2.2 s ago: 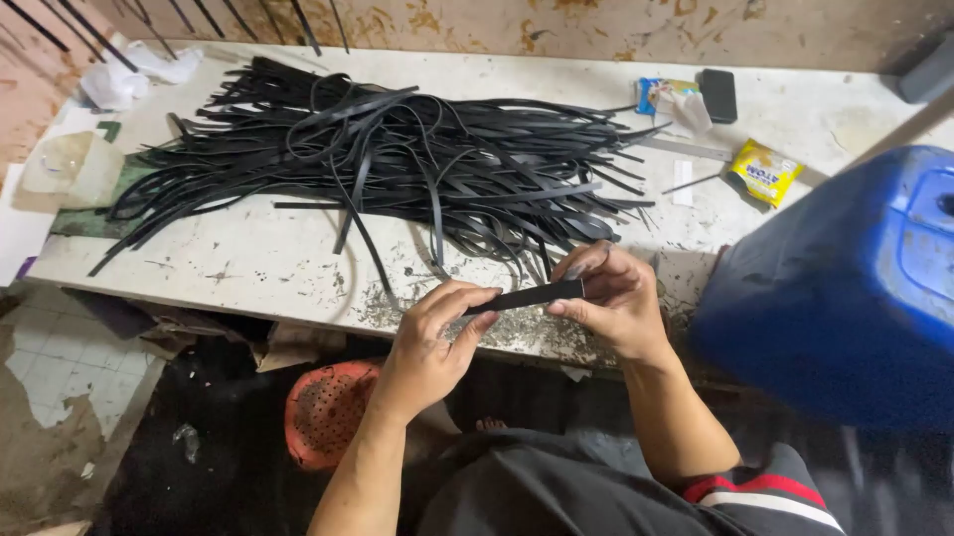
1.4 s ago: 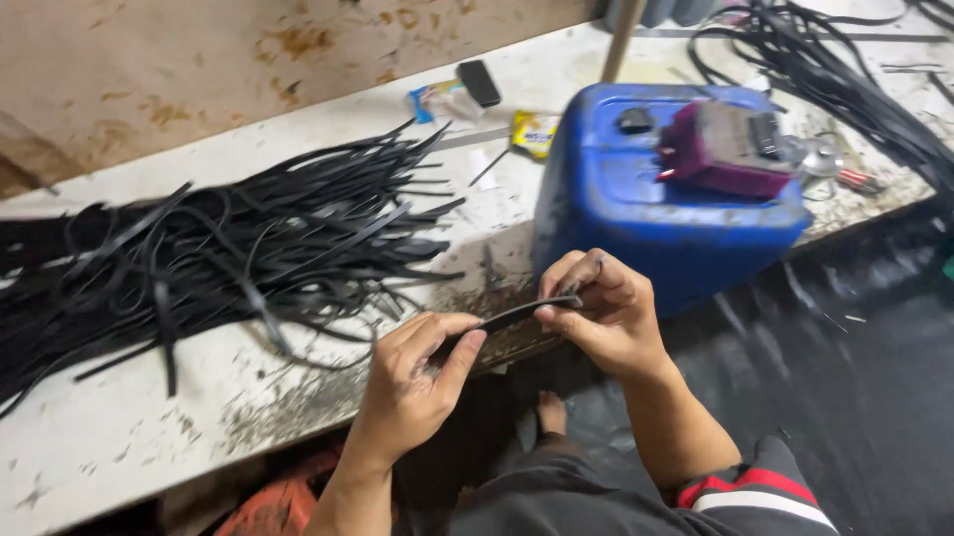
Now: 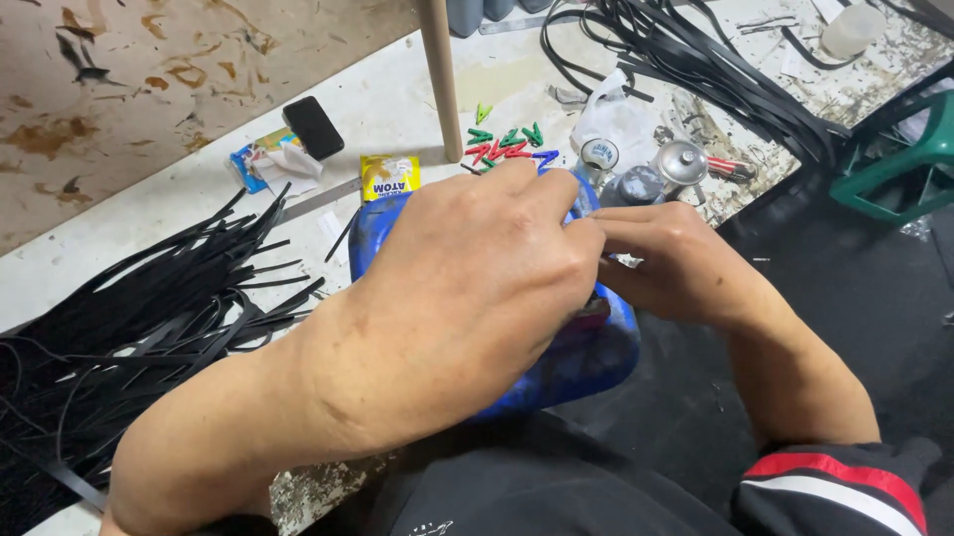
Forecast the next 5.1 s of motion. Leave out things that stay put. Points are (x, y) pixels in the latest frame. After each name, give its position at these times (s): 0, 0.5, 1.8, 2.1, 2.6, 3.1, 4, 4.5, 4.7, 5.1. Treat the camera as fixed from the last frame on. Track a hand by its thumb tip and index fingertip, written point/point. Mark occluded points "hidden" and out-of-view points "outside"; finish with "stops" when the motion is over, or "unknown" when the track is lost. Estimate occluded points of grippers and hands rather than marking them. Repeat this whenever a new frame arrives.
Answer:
black leather strap: hidden hidden hidden hidden (521, 268) (519, 266) (553, 262) (563, 260) stops
left hand: (550, 267)/(558, 266) (551, 277)/(565, 272) (528, 298)/(558, 268) (543, 287)/(566, 269) (494, 280)/(476, 275) (479, 281)/(471, 277) (531, 271)/(528, 279) (540, 271)/(541, 277) stops
right hand: (585, 253)/(594, 265) (611, 254)/(612, 273) (605, 250)/(594, 269) (611, 250)/(614, 268) (561, 253)/(584, 259) (564, 258)/(594, 263) (572, 256)/(584, 262) (578, 260)/(587, 263) (595, 253)/(606, 259) (585, 255)/(592, 264)

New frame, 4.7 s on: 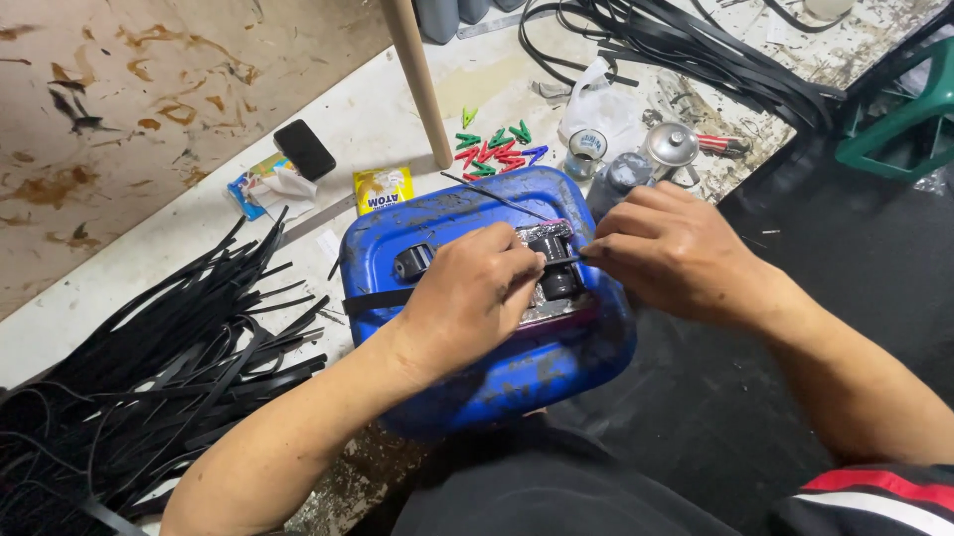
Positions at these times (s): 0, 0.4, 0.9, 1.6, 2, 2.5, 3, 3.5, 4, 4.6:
right hand: (585, 253)/(598, 257) (575, 256)/(584, 263) (588, 253)/(598, 257) (572, 259)/(582, 260) (589, 257)/(602, 258) (575, 257)/(587, 257) (562, 261)/(575, 264) (573, 262)/(582, 263) (594, 257)/(602, 258) (599, 255)/(613, 254)

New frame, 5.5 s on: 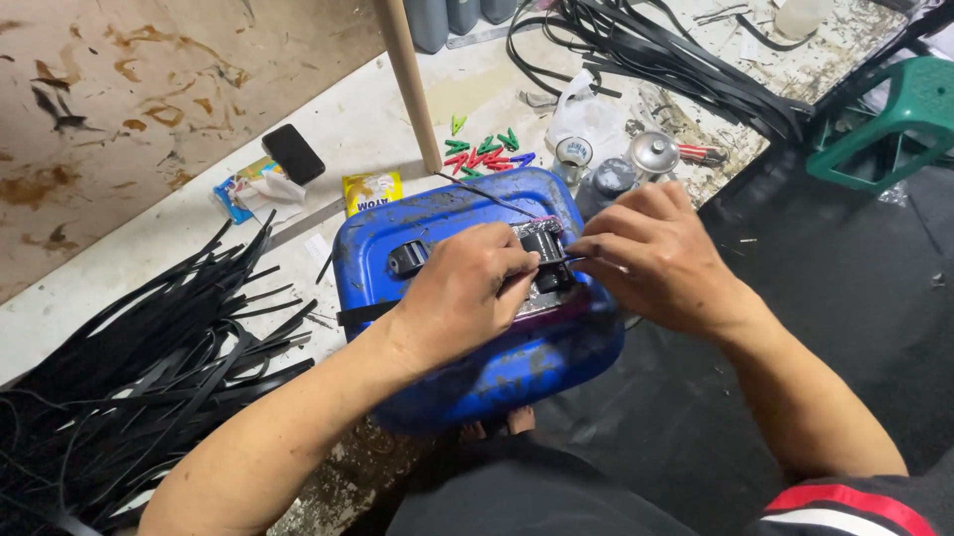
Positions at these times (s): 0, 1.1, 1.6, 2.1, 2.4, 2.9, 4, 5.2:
right hand: (571, 255)/(581, 253) (587, 255)/(604, 255) (595, 256)/(608, 253) (575, 260)/(586, 257) (594, 257)/(605, 256) (586, 257)/(598, 257) stops

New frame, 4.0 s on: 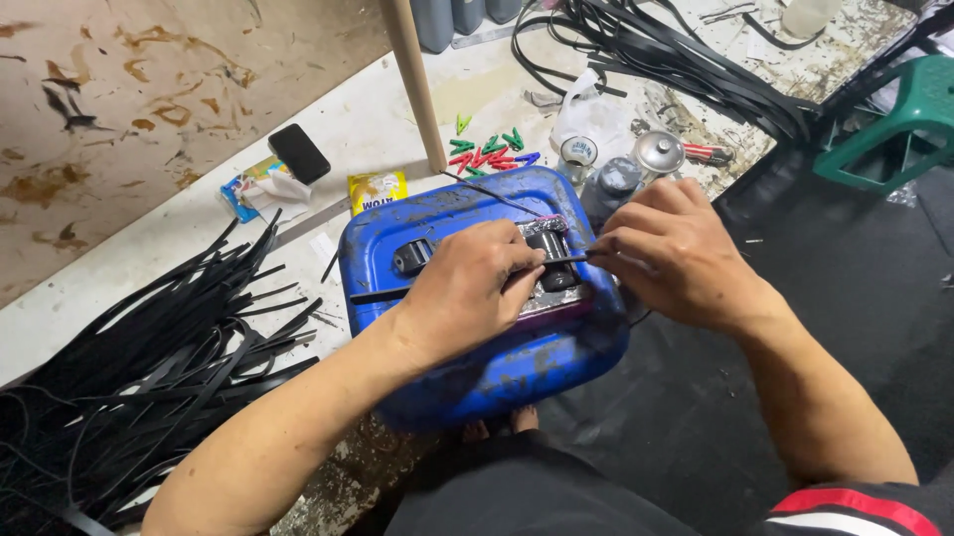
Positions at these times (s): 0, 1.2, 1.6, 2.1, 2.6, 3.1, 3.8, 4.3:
black leather strap: (563, 261) (561, 260) (564, 260) (571, 262) (600, 254) (613, 253) stops
left hand: (529, 264)/(533, 273) (530, 266)/(535, 270) (531, 267)/(534, 272) (547, 267)/(538, 273) (568, 244)/(567, 255) (565, 239)/(575, 250) (580, 256)/(573, 262) (585, 260)/(586, 261)
right hand: (591, 253)/(603, 253) (590, 253)/(602, 255) (592, 252)/(601, 253) (590, 250)/(601, 254) (614, 241)/(626, 251) (650, 233)/(667, 256) (635, 237)/(675, 270) (642, 237)/(667, 273)

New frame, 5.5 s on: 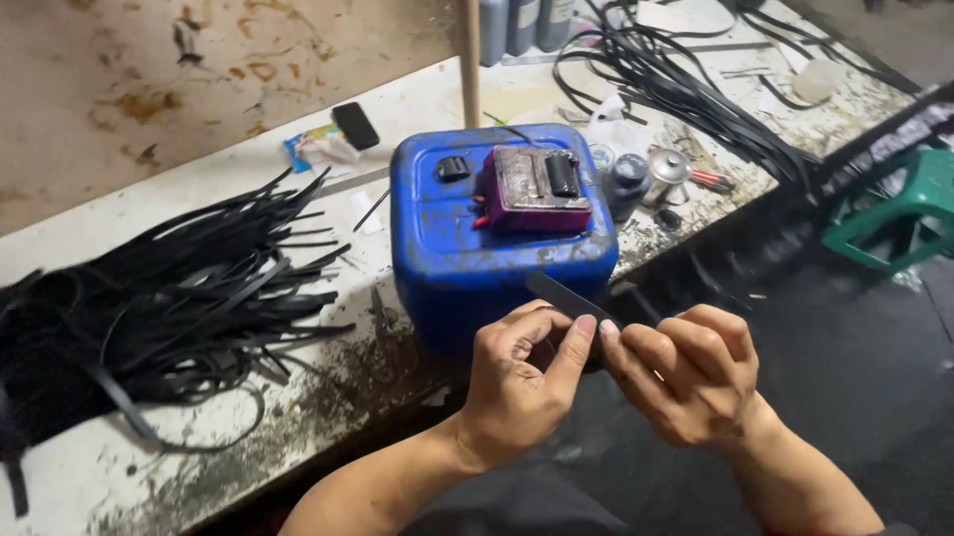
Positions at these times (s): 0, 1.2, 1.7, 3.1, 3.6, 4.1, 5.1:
black leather strap: (578, 305) outside outside outside outside outside outside
left hand: (591, 322)/(579, 355) outside outside outside outside outside outside
right hand: (607, 347)/(606, 333) outside outside outside outside outside outside

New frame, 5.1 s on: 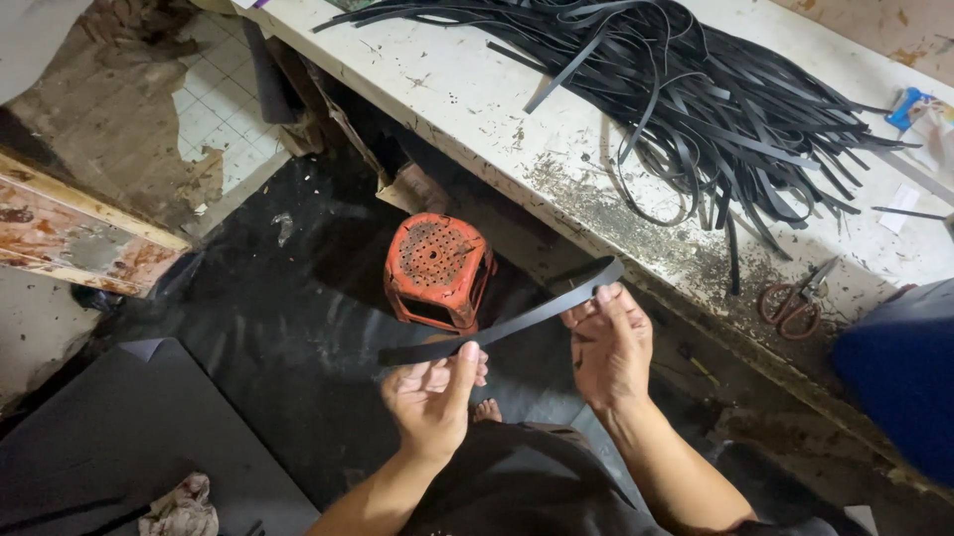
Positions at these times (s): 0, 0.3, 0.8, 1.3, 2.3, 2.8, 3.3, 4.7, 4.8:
black leather strap: (514, 323) (516, 321) (514, 323) (526, 317) (482, 280) (432, 220) (418, 76) outside outside
left hand: (474, 351)/(469, 384) (492, 355)/(494, 361) (498, 348)/(505, 359) (510, 330)/(521, 354) (422, 333)/(423, 347) (382, 259)/(385, 288) (348, 127)/(360, 148) outside outside
right hand: (601, 291)/(602, 311) (590, 296)/(588, 307) (586, 299)/(586, 312) (566, 310)/(569, 320) (565, 257)/(574, 278) (496, 190)/(512, 206) (470, 37)/(485, 46) outside outside

